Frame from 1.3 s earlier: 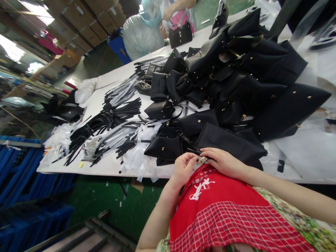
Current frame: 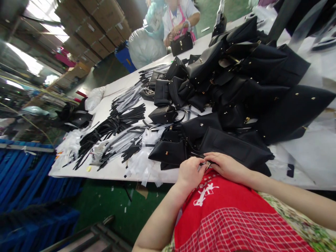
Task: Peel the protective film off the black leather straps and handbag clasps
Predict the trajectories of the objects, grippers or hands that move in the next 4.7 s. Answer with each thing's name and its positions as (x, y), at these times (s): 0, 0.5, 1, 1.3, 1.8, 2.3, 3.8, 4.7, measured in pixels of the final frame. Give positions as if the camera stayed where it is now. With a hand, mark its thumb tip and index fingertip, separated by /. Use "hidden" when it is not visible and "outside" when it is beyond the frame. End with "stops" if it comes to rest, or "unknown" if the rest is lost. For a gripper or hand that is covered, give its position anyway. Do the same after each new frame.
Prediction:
black leather handbag with gold clasp: (234, 150) (209, 143) (223, 142) (237, 146) (234, 147) (234, 147) (178, 103) (178, 103)
black leather handbag with gold clasp: (201, 127) (201, 127) (201, 127) (201, 127) (201, 127) (201, 127) (205, 128) (258, 143)
left hand: (206, 165)/(206, 163) (215, 168)/(214, 158) (213, 166)/(208, 159) (208, 165)/(206, 164) (207, 162)/(208, 162) (202, 158)/(202, 163) (164, 178)/(163, 181) (169, 161)/(177, 163)

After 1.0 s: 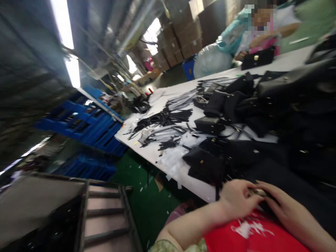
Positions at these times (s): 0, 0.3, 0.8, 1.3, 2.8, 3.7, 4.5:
black leather handbag with gold clasp: (284, 185) (311, 205) (305, 204) (305, 202) (232, 117) stops
black leather handbag with gold clasp: (255, 154) (255, 154) (255, 154) (255, 154) (250, 155) outside (303, 215)
left hand: (267, 204)/(260, 192) (258, 198)/(254, 195) (258, 194)/(258, 195) (256, 184)/(252, 191) (195, 181)/(194, 183) (214, 167)/(218, 174) (253, 174)/(247, 177)
right hand: (264, 197)/(257, 188) (263, 195)/(254, 187) (264, 198)/(253, 190) (266, 198)/(256, 189) (246, 160)/(251, 165) (319, 148)/(326, 154) (270, 178)/(255, 166)

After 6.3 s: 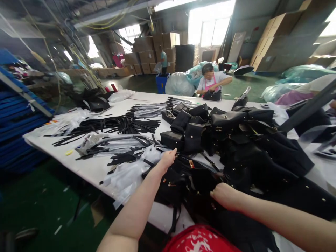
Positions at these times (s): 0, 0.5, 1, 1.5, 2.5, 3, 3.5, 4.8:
black leather handbag with gold clasp: (231, 217) (211, 175) (211, 175) (211, 175) (222, 195) (220, 207) (220, 210) (219, 203)
left hand: (178, 149)/(174, 157) (181, 138)/(182, 144) (192, 135)/(191, 137) (191, 132)/(189, 136) (207, 182)/(208, 184) (215, 225)/(218, 225) (211, 251)/outside (226, 241)/(220, 247)
right hand: (218, 199)/(216, 201) (198, 153)/(199, 158) (198, 138)/(198, 139) (204, 141)/(203, 144) (215, 194)/(221, 204) (216, 235)/(218, 238) outside (230, 243)/(225, 244)

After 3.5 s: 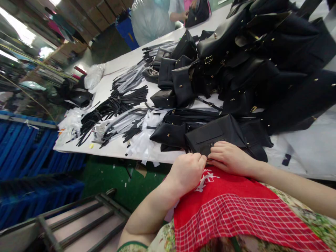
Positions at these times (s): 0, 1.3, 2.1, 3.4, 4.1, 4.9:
black leather handbag with gold clasp: (215, 137) (216, 132) (215, 131) (214, 131) (214, 130) (215, 122)
left hand: (202, 163)/(205, 166) (217, 154)/(213, 159) (212, 154)/(219, 153) (220, 154)/(213, 157) (195, 148)/(190, 150) (166, 149)/(167, 151)
right hand: (208, 162)/(211, 163) (221, 154)/(218, 156) (221, 158)/(218, 157) (222, 155)/(220, 157) (223, 142)/(221, 145) (198, 138)/(197, 125)

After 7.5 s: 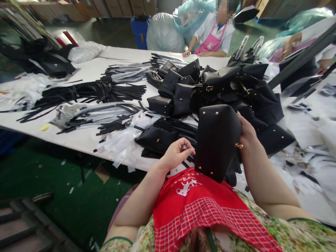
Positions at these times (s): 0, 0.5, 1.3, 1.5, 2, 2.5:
black leather handbag with gold clasp: (218, 142) (221, 142) (221, 139) (213, 127) (199, 106) (197, 110)
left hand: (195, 150)/(191, 149) (203, 168)/(202, 163) (203, 159)/(198, 162) (190, 158)/(184, 159) (162, 160)/(163, 161) (158, 157)/(162, 159)
right hand: (236, 113)/(230, 115) (230, 122)/(226, 121) (235, 122)/(231, 121) unknown

